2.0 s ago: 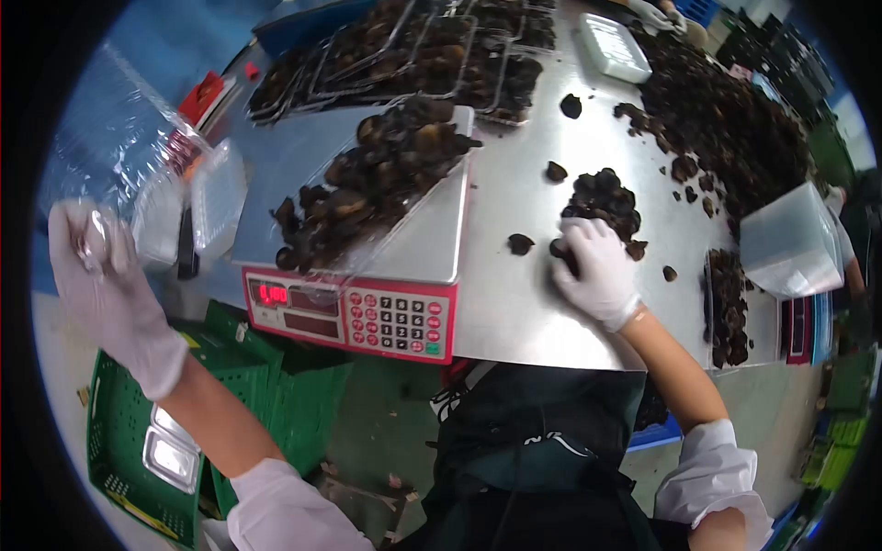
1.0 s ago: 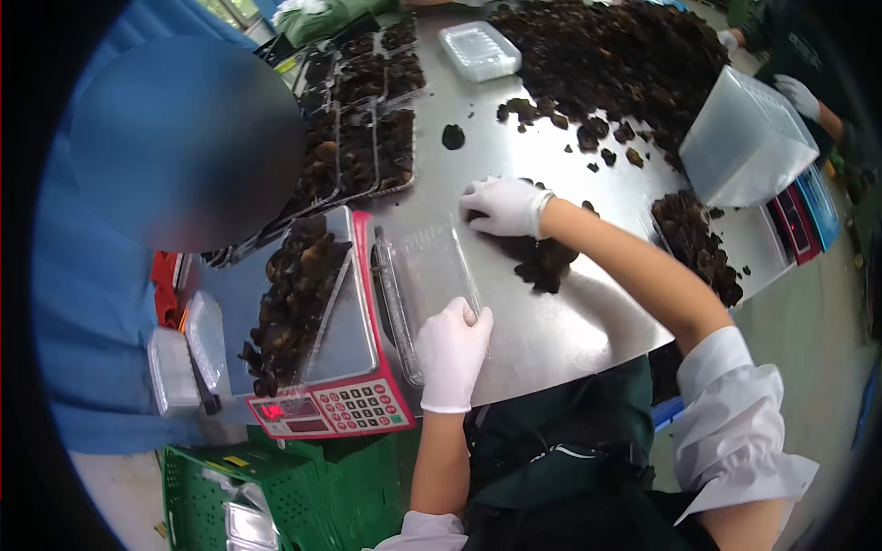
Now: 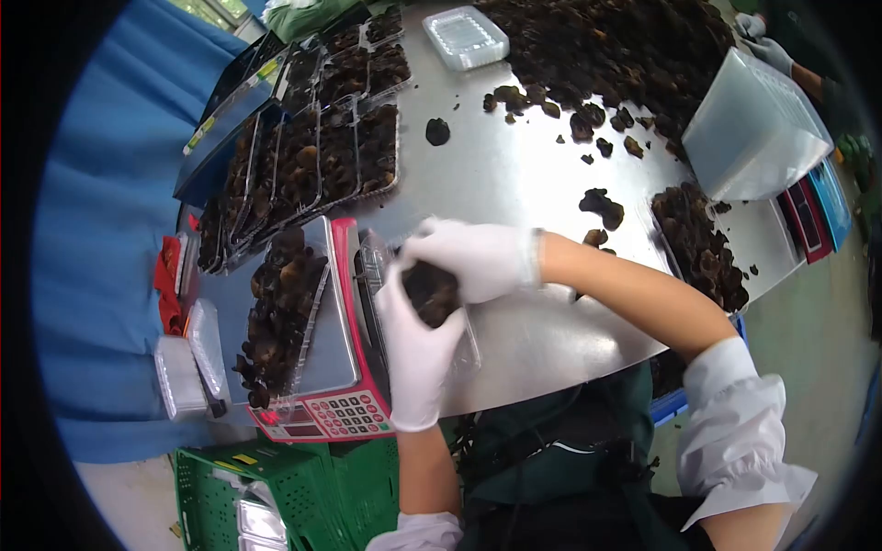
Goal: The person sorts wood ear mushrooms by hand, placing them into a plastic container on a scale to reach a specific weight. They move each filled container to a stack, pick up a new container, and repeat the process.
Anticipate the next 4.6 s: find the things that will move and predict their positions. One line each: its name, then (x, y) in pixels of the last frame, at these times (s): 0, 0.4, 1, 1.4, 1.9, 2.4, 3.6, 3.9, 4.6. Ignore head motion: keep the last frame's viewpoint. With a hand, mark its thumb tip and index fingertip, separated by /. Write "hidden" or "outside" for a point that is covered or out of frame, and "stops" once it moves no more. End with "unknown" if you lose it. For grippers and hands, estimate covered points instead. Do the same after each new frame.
handful of dark mushrooms: (431, 289) (370, 334) stops
small bunch of dark mushrooms: (599, 220) (599, 220) (596, 258) (368, 357) hidden hidden hidden hidden hidden
left hand: (460, 309)/(407, 258) (453, 369)/(389, 322) (588, 267)/(576, 227) (431, 338)/(400, 299) (468, 401)/(460, 379) (470, 397)/(457, 383) (470, 400)/(468, 388) (277, 435)/(249, 414) (253, 420)/(227, 367)
right hand: (456, 288)/(411, 268) (471, 248)/(435, 226) (600, 265)/(584, 231) (439, 309)/(410, 294) (292, 272)/(283, 255) (373, 301)/(367, 286) (295, 272)/(273, 261) (297, 256)/(278, 239) (285, 281)/(265, 251)

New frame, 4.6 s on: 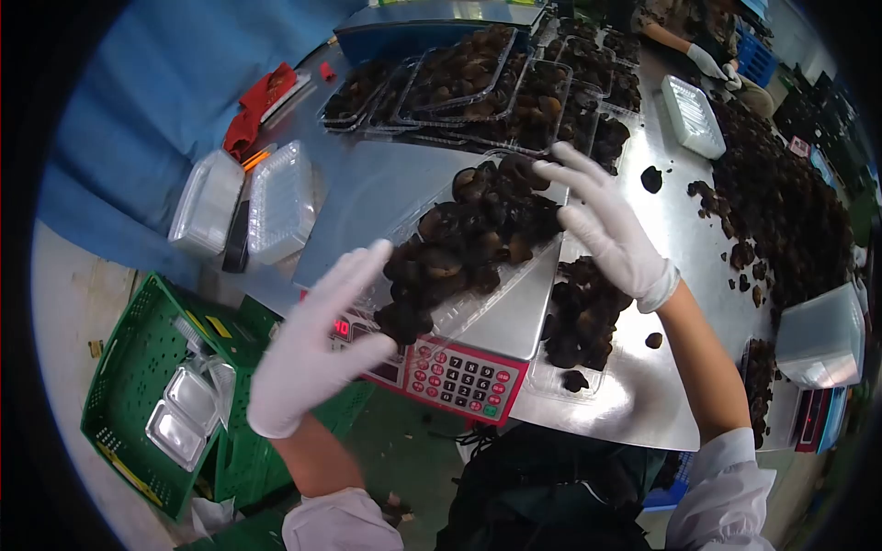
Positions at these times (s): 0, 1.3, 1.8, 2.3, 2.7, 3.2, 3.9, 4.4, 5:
clear plastic tray of mushrooms: (462, 248) (462, 248) (462, 248) (462, 248) (462, 248) (462, 259) (371, 160) (359, 76) (371, 90)
left hand: (396, 346)/(381, 250) (357, 266)/(359, 248) (311, 252)/(316, 234) (339, 183)/(349, 174) (358, 186)/(364, 174) (408, 241)/(419, 230) (322, 157)/(329, 165) (330, 77)/(333, 80) (343, 87)/(340, 97)
right hand: (562, 220)/(546, 170) (537, 172)/(511, 140) (438, 250)/(425, 242) (559, 293)/(554, 321) (552, 301)/(541, 326) (545, 301)/(528, 320) (442, 146)/(426, 154) (747, 338)/(745, 317) (730, 441)/(729, 430)

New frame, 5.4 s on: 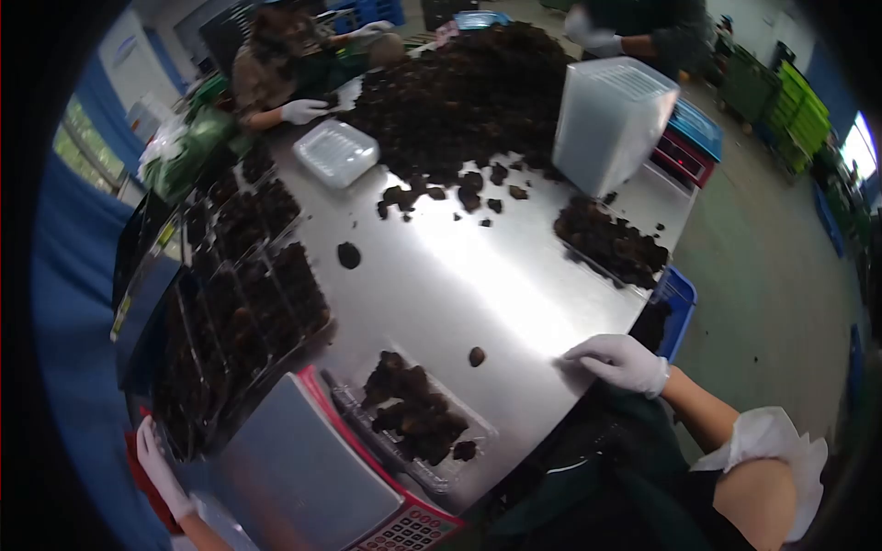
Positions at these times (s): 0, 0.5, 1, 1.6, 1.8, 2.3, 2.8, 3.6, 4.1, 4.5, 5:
clear plastic tray of mushrooms: (611, 244) (606, 249) (603, 295) (495, 387) (442, 424) (318, 522) (314, 535) (314, 535) (314, 539) (313, 543) (181, 509)
left hand: (144, 427)/(147, 418) (569, 418)/(576, 404) (596, 359)/(575, 334) (522, 479)/(459, 419) (486, 519)/(412, 463) outside outside outside outside/(372, 550) outside outside/(205, 523)
right hand: (585, 364)/(569, 356) (646, 228)/(640, 222) (640, 290)/(647, 293) (560, 383)/(563, 382) (491, 321)/(481, 334) (372, 331)/(355, 335) (373, 319)/(352, 333) (283, 504)/(261, 513) (409, 417)/(395, 425) (479, 377)/(472, 382) (525, 350)/(508, 346)

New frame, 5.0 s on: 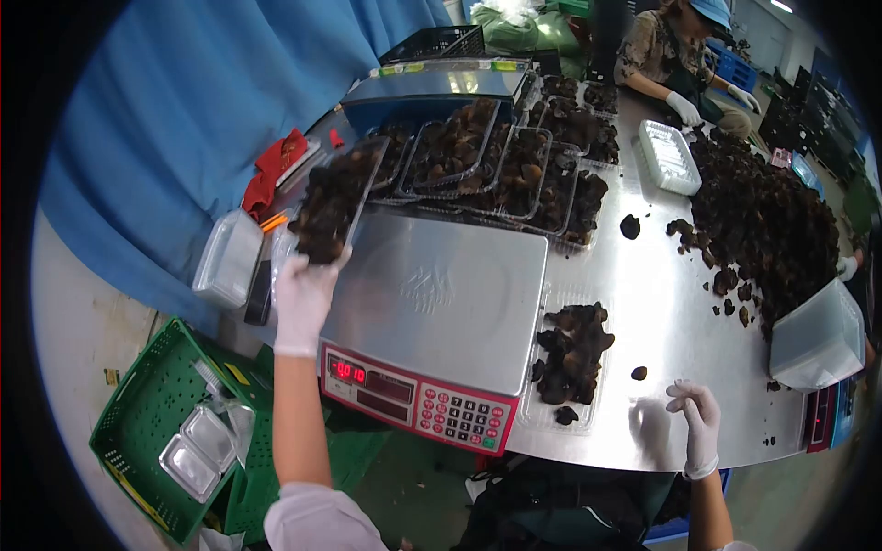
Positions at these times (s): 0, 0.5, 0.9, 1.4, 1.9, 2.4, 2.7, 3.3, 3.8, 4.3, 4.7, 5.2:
clear plastic tray: (571, 358) (571, 358) (571, 358) (571, 358) (576, 355) (599, 361) (584, 350) (477, 335) stops
clear plastic tray of mushrooms: (335, 202) (400, 134) (404, 142) (413, 146) (413, 146) (413, 146) (413, 146) (413, 146) (413, 146) (413, 146) hidden hidden
handful of dark mushrooms: (571, 355) (571, 355) (571, 355) (571, 355) (571, 355) (602, 359) (587, 348) (478, 334) stops
round black mushroom: (630, 226) (630, 226) (630, 226) (630, 226) (630, 226) (630, 226) (630, 226) (630, 226) (630, 226) (646, 243) (663, 335) (655, 340)
left hand: (301, 258)/(323, 233) (377, 153)/(391, 148) (369, 159)/(380, 175) (536, 384)/(533, 336) (584, 418)/(553, 372) (574, 420)/(571, 373) (541, 419)/(533, 371) (572, 427)/(585, 407) (647, 357)/(646, 323) (654, 251)/(655, 233) (660, 355)/(676, 328) (646, 358)/(646, 339)
right hand: (683, 400)/(676, 387) (703, 419)/(700, 407) (704, 422)/(700, 411) (665, 427)/(663, 409) (632, 369)/(633, 352) (639, 381)/(642, 378) (638, 386)/(644, 374) (641, 309)/(653, 280) (749, 239)/(767, 236) (727, 287)/(736, 272) (687, 413)/(692, 383) (660, 419)/(687, 381)

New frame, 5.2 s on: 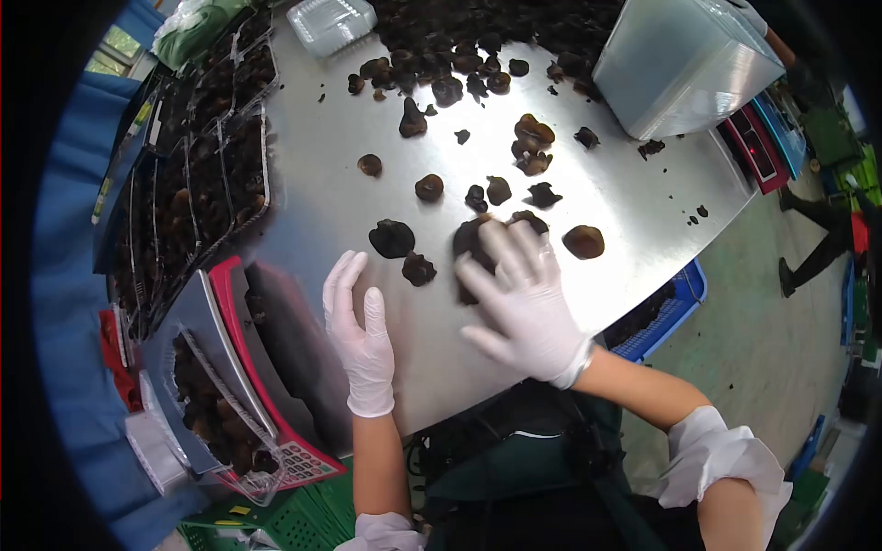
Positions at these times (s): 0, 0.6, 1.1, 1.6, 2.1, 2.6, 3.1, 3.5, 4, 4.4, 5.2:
large dark mushroom: (478, 255) (442, 277) (512, 252) (716, 287) hidden hidden hidden hidden hidden hidden hidden
brown cup-shaped mushroom: (583, 241) (583, 241) (583, 241) (583, 241) (583, 241) (583, 241) (555, 230) (531, 222) (499, 211) (692, 217) hidden
broad dark brown mushroom: hidden hidden hidden (513, 247) (513, 247) (513, 247) (522, 232) (398, 270) (332, 283) (357, 280) (356, 276)
cluster of small mushrooms: hidden hidden (466, 235) (466, 235) (466, 235) (466, 235) (466, 235) (466, 235) (466, 235) (466, 235) (414, 277)
left hand: (373, 286)/(363, 258) (368, 283)/(365, 262) (416, 296)/(392, 271) (394, 291)/(375, 269) (405, 292)/(378, 256) (404, 299)/(391, 270) (494, 263)/(506, 232) (389, 290)/(377, 263) (354, 301)/(330, 289) (374, 295)/(362, 291) (349, 277)/(335, 242)
right hand: (471, 329)/(466, 260) (473, 272)/(467, 236) (533, 273)/(544, 247) (740, 300)/(752, 277) (506, 299)/(504, 279) (607, 285)/(613, 284) (546, 282)/(541, 235) (497, 299)/(473, 271) (508, 217)/(496, 197) (690, 236)/(668, 202) (397, 219)/(402, 170)

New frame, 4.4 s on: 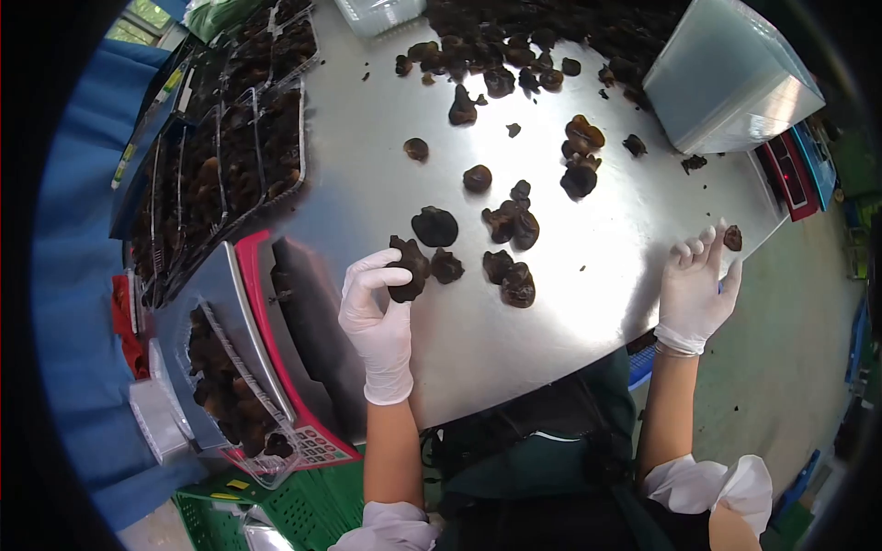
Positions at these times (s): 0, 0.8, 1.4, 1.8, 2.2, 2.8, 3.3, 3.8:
broad dark brown mushroom: (407, 269) (407, 264) (412, 269) (412, 272) (414, 270) (391, 270) (369, 260) (354, 247)
cluster of small mushrooms: (511, 225) (455, 269) stops
amber brown mushroom: (583, 135) (583, 135) (583, 135) (583, 141) (475, 236) (493, 213) stops
ragged yellowish mushroom scrap: hidden hidden (606, 182) (606, 182) (606, 182) (707, 233) (730, 230) (730, 230)
left hand: (413, 284)/(402, 279) (392, 263)/(377, 225) stops
right hand: (727, 257)/(710, 221) (448, 208)/(456, 158) (532, 256)/(522, 246) (579, 152)/(573, 132) (507, 260)/(489, 218) (703, 215)/(708, 190) (459, 125)/(436, 91) (450, 148)/(410, 131)

